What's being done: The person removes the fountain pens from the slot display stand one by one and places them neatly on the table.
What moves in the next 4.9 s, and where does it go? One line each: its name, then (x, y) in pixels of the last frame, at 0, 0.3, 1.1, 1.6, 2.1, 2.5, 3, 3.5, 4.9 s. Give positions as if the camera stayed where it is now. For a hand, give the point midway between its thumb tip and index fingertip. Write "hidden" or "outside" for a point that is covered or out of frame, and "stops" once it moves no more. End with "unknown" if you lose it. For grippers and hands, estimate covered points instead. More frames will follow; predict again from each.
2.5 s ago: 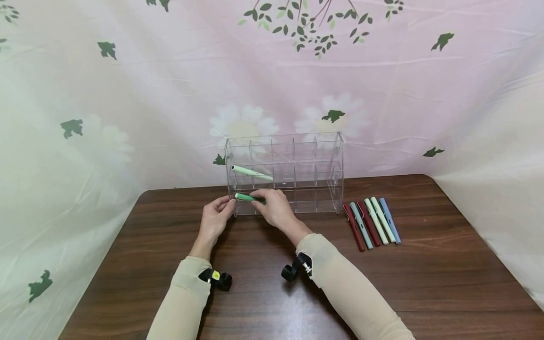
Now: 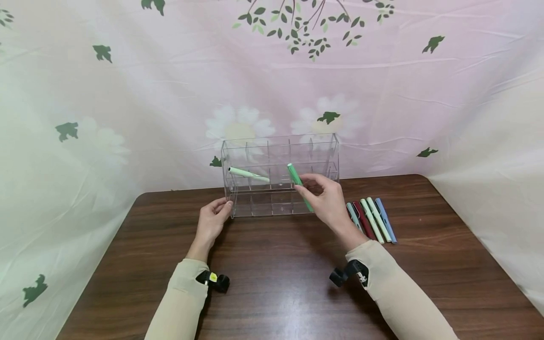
bright green fountain pen: (300, 187) (306, 190) (327, 195) (341, 199) (356, 203) (370, 206) (383, 211) (391, 214) (392, 217)
right hand: (301, 183) (307, 185) (328, 190) (344, 193) (359, 197) (372, 199) (385, 202) (394, 205) (397, 211)

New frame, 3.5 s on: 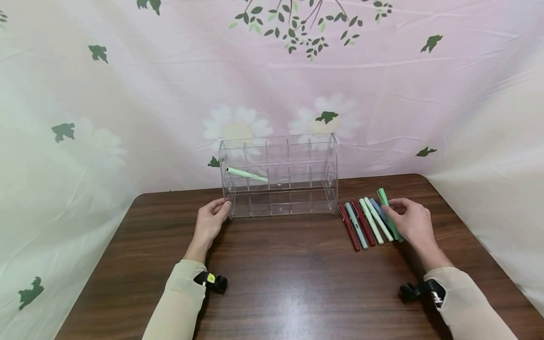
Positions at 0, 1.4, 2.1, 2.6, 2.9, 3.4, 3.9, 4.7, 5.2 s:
right hand: (393, 205) (396, 211) (394, 198) (382, 190) (369, 187) (346, 183) (325, 179) (286, 172) (271, 170)

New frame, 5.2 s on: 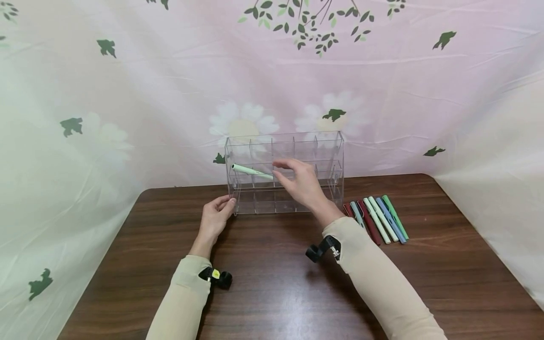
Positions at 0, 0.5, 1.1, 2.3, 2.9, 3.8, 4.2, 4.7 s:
pale mint fountain pen: (252, 172) (252, 172) (252, 172) (253, 169) (260, 159) (290, 166) (304, 171) (320, 180)
right hand: (277, 167) (261, 168) (250, 171) (250, 167) (256, 155) (291, 163) (306, 167) (321, 175)

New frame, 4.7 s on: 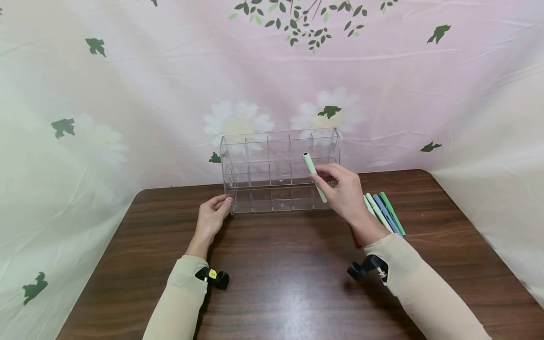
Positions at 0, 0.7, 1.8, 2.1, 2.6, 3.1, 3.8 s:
pale mint fountain pen: (316, 178) (335, 187) (375, 195) (386, 200) (396, 205) (402, 211) (400, 213)
right hand: (317, 173) (336, 183) (377, 190) (391, 191) (400, 197) (408, 201) (407, 204)

